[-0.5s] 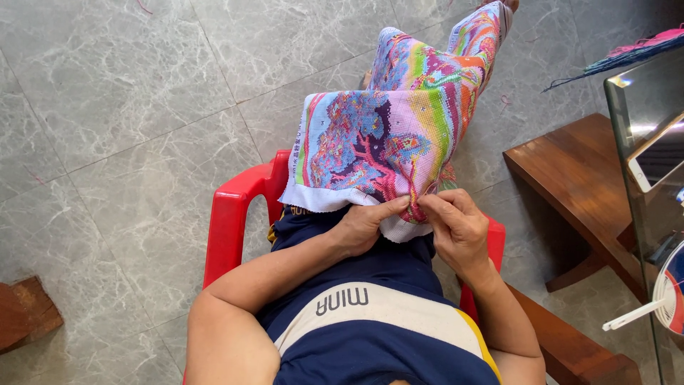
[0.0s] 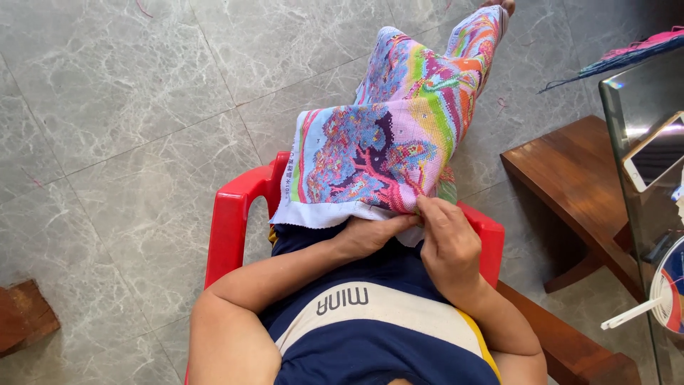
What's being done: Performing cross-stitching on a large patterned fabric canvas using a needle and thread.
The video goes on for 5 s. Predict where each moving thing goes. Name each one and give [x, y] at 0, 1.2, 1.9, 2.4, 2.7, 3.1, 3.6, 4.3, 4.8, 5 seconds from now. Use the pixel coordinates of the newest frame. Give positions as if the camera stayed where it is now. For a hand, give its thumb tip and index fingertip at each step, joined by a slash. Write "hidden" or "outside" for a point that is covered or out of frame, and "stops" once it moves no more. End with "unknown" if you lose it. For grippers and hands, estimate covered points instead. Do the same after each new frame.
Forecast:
left hand: [422, 217]/[421, 198] [408, 205]/[412, 186] [410, 207]/[411, 190] [409, 198]/[409, 180] [404, 194]/[402, 176] [413, 203]/[412, 190] [406, 200]/[404, 187] [412, 209]/[413, 189] [426, 214]/[420, 199] [428, 216]/[425, 202]
right hand: [427, 209]/[418, 200] [427, 208]/[422, 205] [423, 206]/[419, 204] [423, 204]/[420, 202] [423, 206]/[418, 205] [424, 202]/[421, 203] [419, 201]/[416, 201] [417, 199]/[420, 197] [427, 211]/[423, 205] [432, 209]/[428, 205]

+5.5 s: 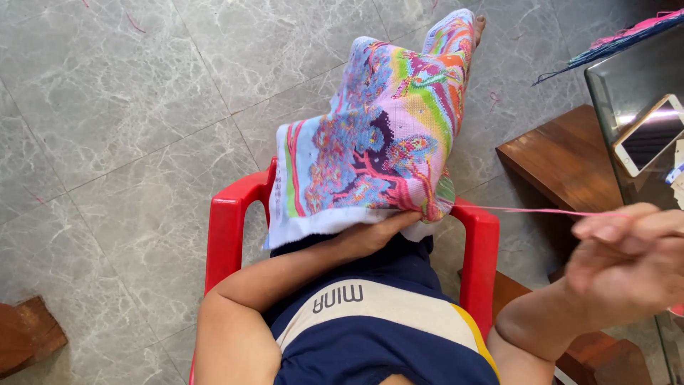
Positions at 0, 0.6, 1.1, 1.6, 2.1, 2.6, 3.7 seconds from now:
needle with pink thread: [556, 212] [426, 198] [426, 198] [426, 198] [425, 195] [421, 194] [417, 193]
left hand: [418, 209]/[424, 189] [411, 193]/[413, 175] [414, 196]/[416, 180] [416, 195]/[417, 179] [420, 193]/[416, 181] [414, 188]/[418, 187] [413, 194]/[411, 175]
right hand: [661, 230]/[640, 243] [427, 202]/[428, 196] [426, 202]/[424, 198] [429, 201]/[425, 198] [428, 197]/[425, 195] [422, 197]/[424, 195] [414, 196]/[423, 189]

